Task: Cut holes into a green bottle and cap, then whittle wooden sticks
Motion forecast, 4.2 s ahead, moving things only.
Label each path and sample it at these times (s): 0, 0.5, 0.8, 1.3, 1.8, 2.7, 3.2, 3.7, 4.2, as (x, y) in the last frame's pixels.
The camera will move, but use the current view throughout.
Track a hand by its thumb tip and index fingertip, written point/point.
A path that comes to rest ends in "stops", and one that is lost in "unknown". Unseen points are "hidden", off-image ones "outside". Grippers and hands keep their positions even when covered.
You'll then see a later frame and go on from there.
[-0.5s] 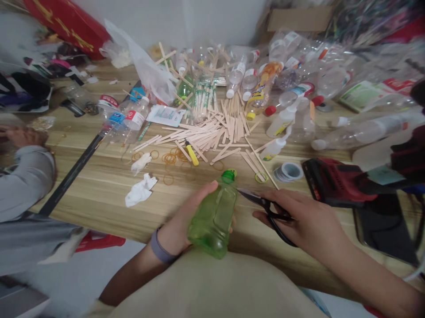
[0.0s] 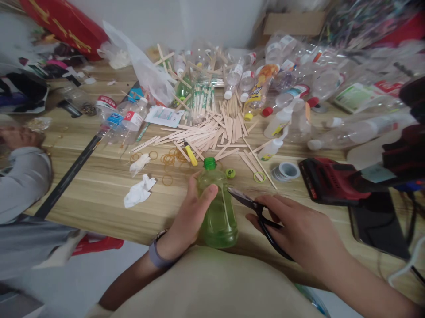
green plastic bottle: (216, 205) (205, 184) (191, 159) (195, 160) (200, 160) (194, 164) (197, 166) (201, 169) (204, 171)
large black scissors: (260, 212) (263, 193) (248, 193) (263, 201) (283, 209) (257, 209) (242, 213) stops
left hand: (215, 180)/(209, 172) (195, 160)/(212, 165) (175, 147)/(191, 143) (180, 149)/(190, 143) (181, 149)/(194, 144) (186, 150)/(200, 150) (184, 150)/(202, 151) (190, 153)/(199, 151) (194, 155)/(205, 155)
right hand: (254, 211)/(257, 206) (247, 193)/(249, 185) (239, 199)/(244, 172) (249, 195)/(242, 181) (267, 198)/(247, 181) (230, 203)/(225, 216) (217, 206)/(217, 223) (214, 204)/(207, 197) (216, 199)/(210, 194)

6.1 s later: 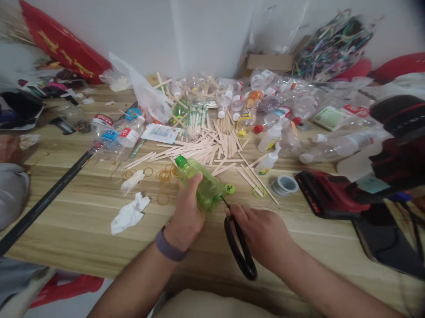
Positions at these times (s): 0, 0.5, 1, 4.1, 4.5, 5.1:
large black scissors: (236, 233) (238, 228) (231, 224) (225, 215) (244, 220) (238, 218)
right hand: (227, 213)/(230, 223) (223, 210)/(230, 221) (227, 211)/(230, 219) (237, 205)/(235, 212) (223, 188)/(218, 208) (216, 204)/(219, 223)

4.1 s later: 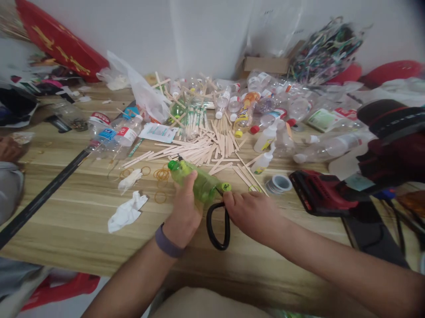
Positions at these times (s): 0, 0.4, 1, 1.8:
large black scissors: (222, 212) (240, 216) (234, 215) (233, 231)
right hand: (233, 203)/(231, 209) (220, 186)/(215, 205) (213, 201)/(215, 220) (217, 206)/(216, 210)

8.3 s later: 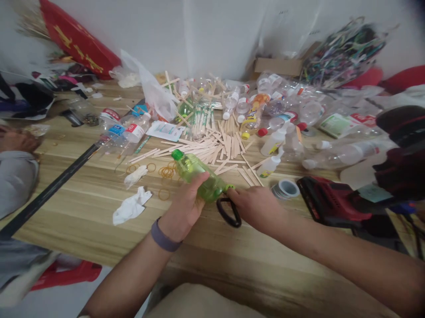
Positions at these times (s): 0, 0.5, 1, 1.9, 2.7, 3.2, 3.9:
green plastic bottle: (200, 177) (202, 171) (201, 173) (198, 171) (196, 168) (199, 172) (196, 175)
large black scissors: (230, 205) (247, 217) (247, 222) (243, 211) (245, 211) (247, 211) (224, 229)
left hand: (208, 174)/(206, 171) (212, 173)/(215, 175) (211, 182)/(211, 176) (205, 170)/(207, 169) (206, 166)/(208, 167) (209, 169)/(209, 167) (181, 158)/(196, 160)
right hand: (236, 198)/(230, 200) (225, 190)/(220, 208) (228, 195)/(224, 217) (223, 187)/(217, 210) (225, 182)/(214, 203) (224, 188)/(219, 206) (232, 219)/(221, 201)

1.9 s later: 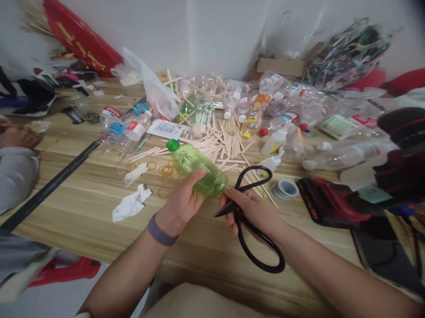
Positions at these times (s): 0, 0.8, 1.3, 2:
large black scissors: (242, 210) (245, 211) (247, 210) (224, 228)
left hand: (206, 169)/(208, 168) (207, 165)/(209, 166) (210, 168)/(210, 166) (182, 156)/(197, 159)
right hand: (224, 186)/(217, 209) (226, 181)/(214, 202) (224, 187)/(218, 205) (231, 218)/(221, 200)

